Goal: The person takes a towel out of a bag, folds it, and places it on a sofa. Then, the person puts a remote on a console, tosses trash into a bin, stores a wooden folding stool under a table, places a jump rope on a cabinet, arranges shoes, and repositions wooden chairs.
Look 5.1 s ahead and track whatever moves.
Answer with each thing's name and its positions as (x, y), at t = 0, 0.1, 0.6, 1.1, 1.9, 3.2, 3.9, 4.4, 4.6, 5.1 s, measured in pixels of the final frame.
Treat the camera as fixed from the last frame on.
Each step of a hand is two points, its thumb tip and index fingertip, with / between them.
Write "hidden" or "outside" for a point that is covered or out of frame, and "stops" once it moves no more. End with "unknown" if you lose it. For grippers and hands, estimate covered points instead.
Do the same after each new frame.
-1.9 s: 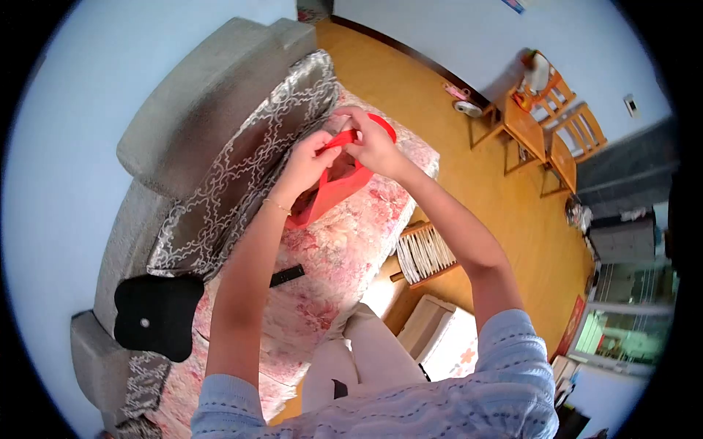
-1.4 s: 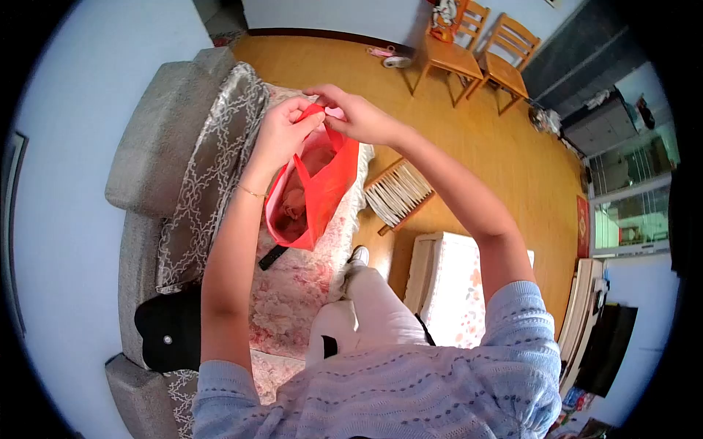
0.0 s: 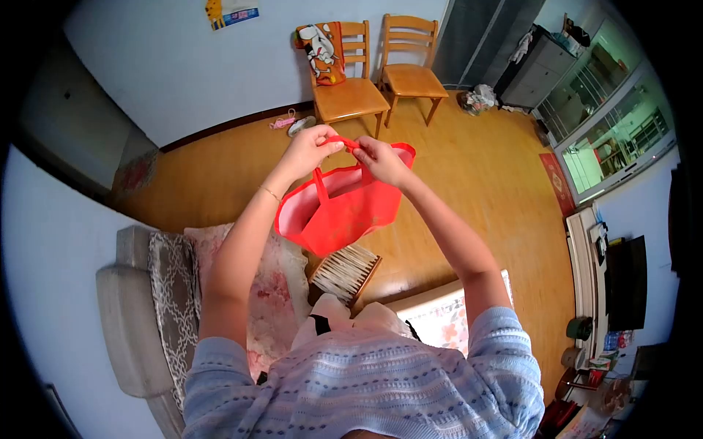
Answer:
red tote bag: (343, 206) (343, 201) (366, 149) (391, 89) (366, 74) (397, 58) (414, 56) stops
left hand: (341, 144)/(338, 146) (347, 133)/(344, 135) (384, 89)/(380, 90) (394, 40)/(390, 41) (373, 28)/(374, 29) (379, 44)/(379, 38) (395, 40)/(395, 41) (393, 42)/(392, 39) (391, 37)/(388, 32) (333, 22)/(331, 22)
right hand: (356, 152)/(357, 152) (361, 142)/(363, 145) (398, 104)/(398, 92) (474, 103)/(473, 99) (379, 33)/(378, 26) (396, 18)/(395, 18) (419, 26)/(417, 26) (419, 27)/(418, 27) (420, 29)/(423, 25) (376, 22)/(375, 19)

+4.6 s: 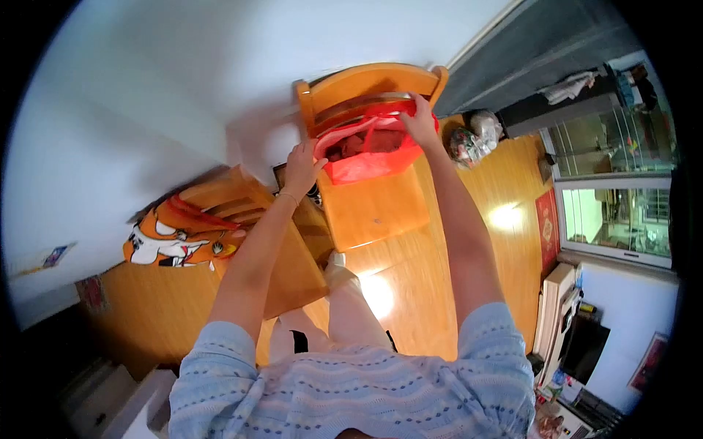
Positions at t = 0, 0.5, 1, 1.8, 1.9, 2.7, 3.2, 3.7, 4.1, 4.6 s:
orange Moomin towel: (178, 235) (178, 235) (183, 236) (164, 257) (162, 259) (247, 374) (325, 372) (363, 394) outside (361, 438)
left hand: (323, 160)/(316, 141) (172, 229)/(169, 225) (150, 247)/(146, 251) (123, 283)/(124, 267) (118, 287)/(119, 270) (158, 338)/(149, 302) (254, 367)/(268, 351) (207, 329)/(232, 332) (348, 387)/(358, 391) (264, 410)/(289, 407)
right hand: (403, 112)/(410, 93) (271, 177)/(268, 160) (186, 211)/(198, 198) (179, 208)/(182, 199) (177, 210)/(177, 201) (217, 403)/(242, 397) (429, 387)/(424, 379) outside outside outside

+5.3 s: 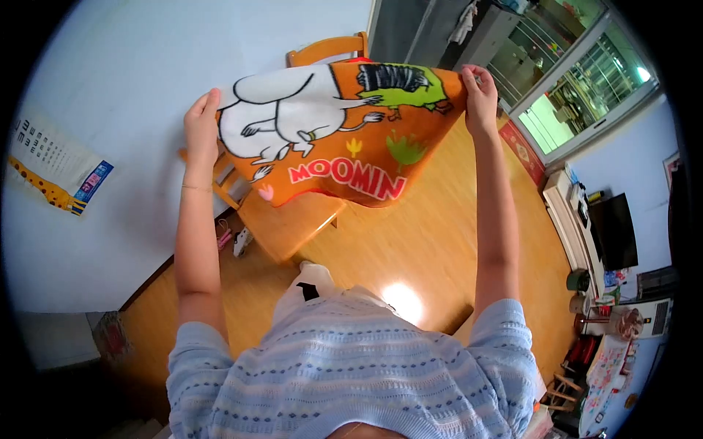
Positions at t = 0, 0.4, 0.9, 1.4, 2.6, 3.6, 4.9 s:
orange Moomin towel: (335, 130) (309, 118) (310, 111) (314, 121) (236, 343) (289, 373) outside
left hand: (211, 90)/(226, 94) (222, 129)/(234, 122) (226, 147)/(231, 142) (247, 183)/(250, 194) outside (360, 419)/(341, 413) outside
right hand: (467, 69)/(462, 68) (399, 22)/(395, 23) (374, 2)/(368, 5) outside/(323, 0) (109, 191)/(104, 193) (160, 374)/(154, 379) outside

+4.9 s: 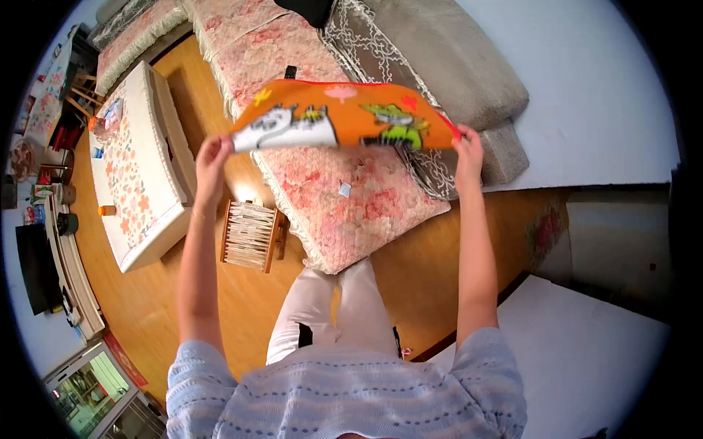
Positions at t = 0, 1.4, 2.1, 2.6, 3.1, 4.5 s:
orange Moomin towel: (341, 116) (330, 147) (326, 158) (325, 157) (326, 156) (323, 148)
left hand: (228, 143)/(229, 136) (275, 143)/(266, 142) (278, 169)/(275, 171) (280, 175)/(278, 176) (281, 173)/(279, 174) (308, 154)/(307, 150)
right hand: (454, 140)/(460, 128) (380, 137)/(389, 132) (361, 153)/(365, 139) (341, 187)/(339, 175) (346, 199)/(340, 186) (343, 152)/(340, 162)

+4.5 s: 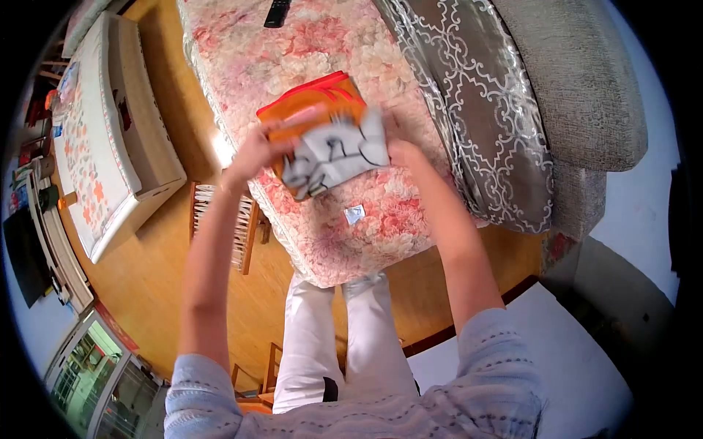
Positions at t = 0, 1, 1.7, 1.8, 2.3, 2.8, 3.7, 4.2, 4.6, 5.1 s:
orange Moomin towel: (324, 136) (316, 132) (422, 212) (474, 239) (635, 256) (604, 207) (594, 212) stops
left hand: (296, 145)/(295, 135) (296, 135)/(292, 136) (377, 244)/(383, 224) (438, 285)/(436, 247) (641, 253)/(639, 225) (603, 191)/(598, 179) (419, 201)/(416, 198) (368, 222)/(365, 204) (353, 233)/(356, 215) (361, 232)/(356, 219)
right hand: (360, 134)/(352, 146) (359, 134)/(381, 125) (511, 263)/(473, 220) (533, 281)/(507, 239) (629, 276)/(626, 253) (604, 223)/(598, 220) (612, 228)/(621, 217) (439, 250)/(444, 238) (421, 262)/(423, 252) (401, 232)/(419, 216)

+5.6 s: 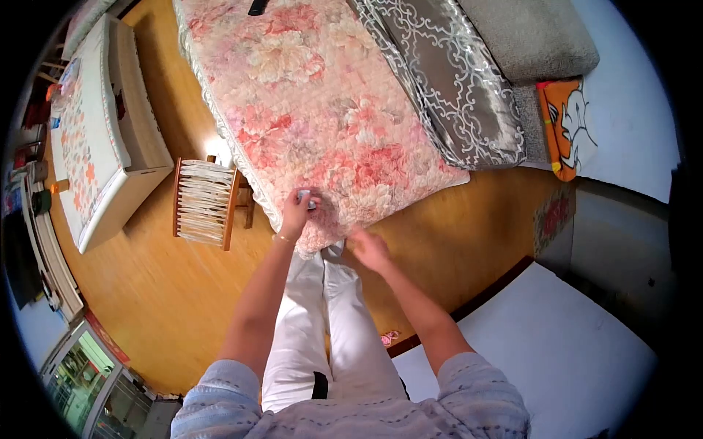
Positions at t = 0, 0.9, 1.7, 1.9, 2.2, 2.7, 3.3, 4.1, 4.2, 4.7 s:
black remote control: (258, 5) (258, 5) (258, 5) (258, 5) outside (253, 33) (206, 92) (141, 173) (133, 176) (101, 238)
small white square wrapper: (305, 199) hidden (198, 104) (197, 74) hidden hidden hidden hidden hidden hidden
left hand: (308, 193)/(311, 187) (179, 140)/(180, 155) (205, 97)/(206, 101) (205, 67)/(201, 73) (216, 83)/(210, 84) (199, 81)/(194, 82) (197, 90)/(203, 99) (106, 169)/(128, 157) (95, 175)/(113, 161) (74, 247)/(80, 263)
right hand: (358, 244)/(354, 226) (346, 132)/(350, 130) (251, 60)/(262, 51) (244, 18)/(262, 12) (250, 11)/outside (244, 45)/(262, 24) (198, 112)/(219, 75) (149, 200)/(158, 149) (142, 204)/(148, 150) (109, 258)/(99, 222)

